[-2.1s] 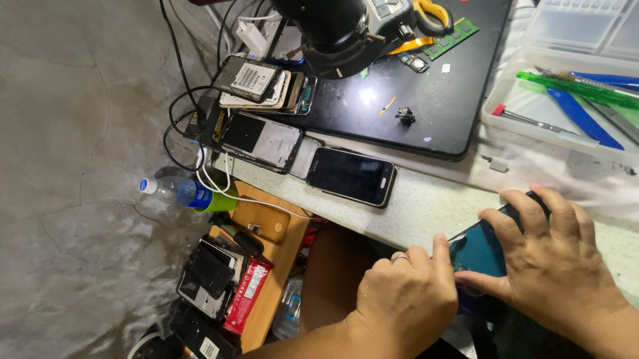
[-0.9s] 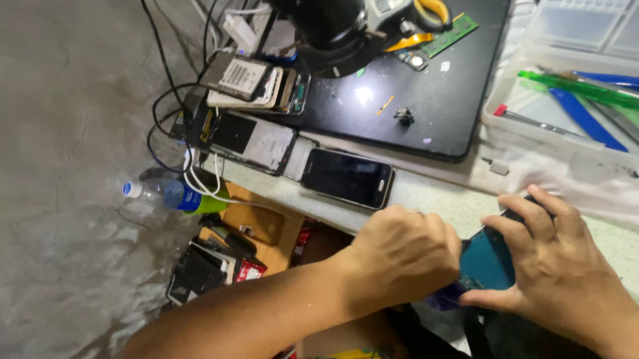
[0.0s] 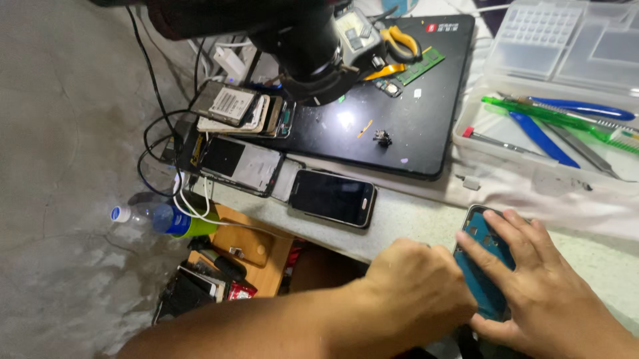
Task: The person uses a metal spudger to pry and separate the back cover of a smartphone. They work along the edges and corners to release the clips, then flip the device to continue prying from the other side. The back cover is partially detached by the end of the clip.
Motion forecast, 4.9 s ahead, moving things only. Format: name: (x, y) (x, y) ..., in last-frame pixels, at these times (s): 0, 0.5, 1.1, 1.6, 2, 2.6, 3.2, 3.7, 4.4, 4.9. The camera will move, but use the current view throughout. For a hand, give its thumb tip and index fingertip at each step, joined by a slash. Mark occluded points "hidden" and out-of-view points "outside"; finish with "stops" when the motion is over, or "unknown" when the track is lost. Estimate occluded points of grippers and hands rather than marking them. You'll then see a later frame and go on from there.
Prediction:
smartphone with teal interior: (487, 263) (489, 267) (489, 267) (489, 266) (490, 268) (486, 246) (488, 245) (484, 244) (491, 245) (488, 252)
metal spudger: (445, 265) (453, 271) (447, 253) (453, 255) (450, 241) (441, 232) (438, 212) (433, 214) (419, 202) (430, 223)
left hand: (442, 302)/(424, 300) (424, 286)/(454, 269) (418, 270)/(442, 247) (432, 272)/(427, 264) (432, 253)/(443, 245) (418, 245)/(434, 237) (413, 223)/(417, 224) (420, 221)/(430, 214) (398, 224)/(402, 217) (430, 240)/(438, 207)
right hand: (468, 317)/(462, 238) (471, 319)/(470, 232) (469, 319)/(485, 224) (469, 317)/(487, 224) (471, 321)/(485, 228) (496, 305)/(465, 247) (502, 307)/(468, 252) (503, 307)/(472, 273) (510, 310)/(482, 274) (494, 303)/(472, 270)

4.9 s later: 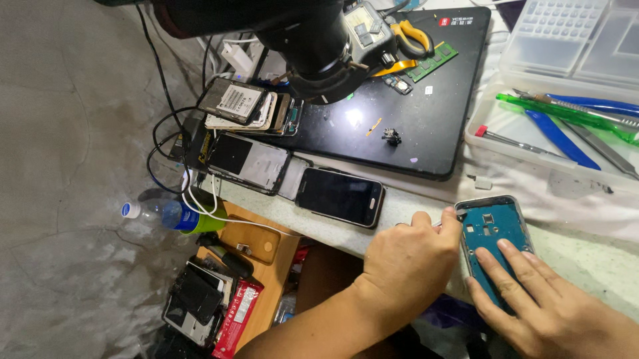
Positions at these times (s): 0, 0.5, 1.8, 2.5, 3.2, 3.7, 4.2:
metal spudger: (439, 224) (439, 229) (448, 215) (453, 215) (454, 219) stops
left hand: (439, 242)/(448, 208) (440, 239)/(450, 210) (431, 234)/(454, 207) (428, 234)/(448, 211) (435, 247)/(442, 225) (439, 236)/(450, 217) (435, 231)/(442, 225)

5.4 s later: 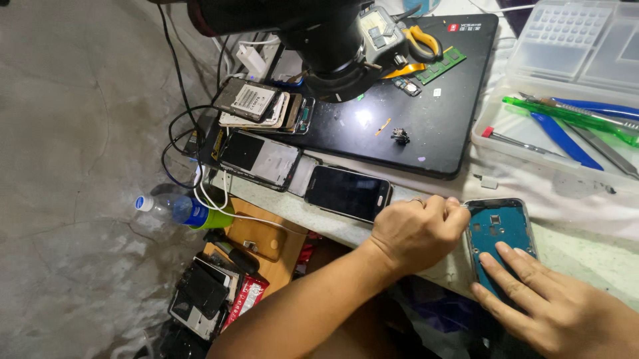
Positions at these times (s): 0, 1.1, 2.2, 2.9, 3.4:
smartphone with teal interior: (502, 256) (502, 257) (522, 250) (493, 264) (494, 267)
metal spudger: (463, 206) (464, 204) (458, 235) (436, 260) (438, 258)
left hand: (449, 219)/(450, 210) (445, 219)/(451, 210) (434, 264)/(441, 248) (422, 275)/(432, 265) (419, 280)/(428, 260)
right hand: (512, 312)/(482, 281) (512, 312)/(479, 284) (503, 263)/(533, 198) (472, 280)/(483, 217) (471, 282)/(482, 217)

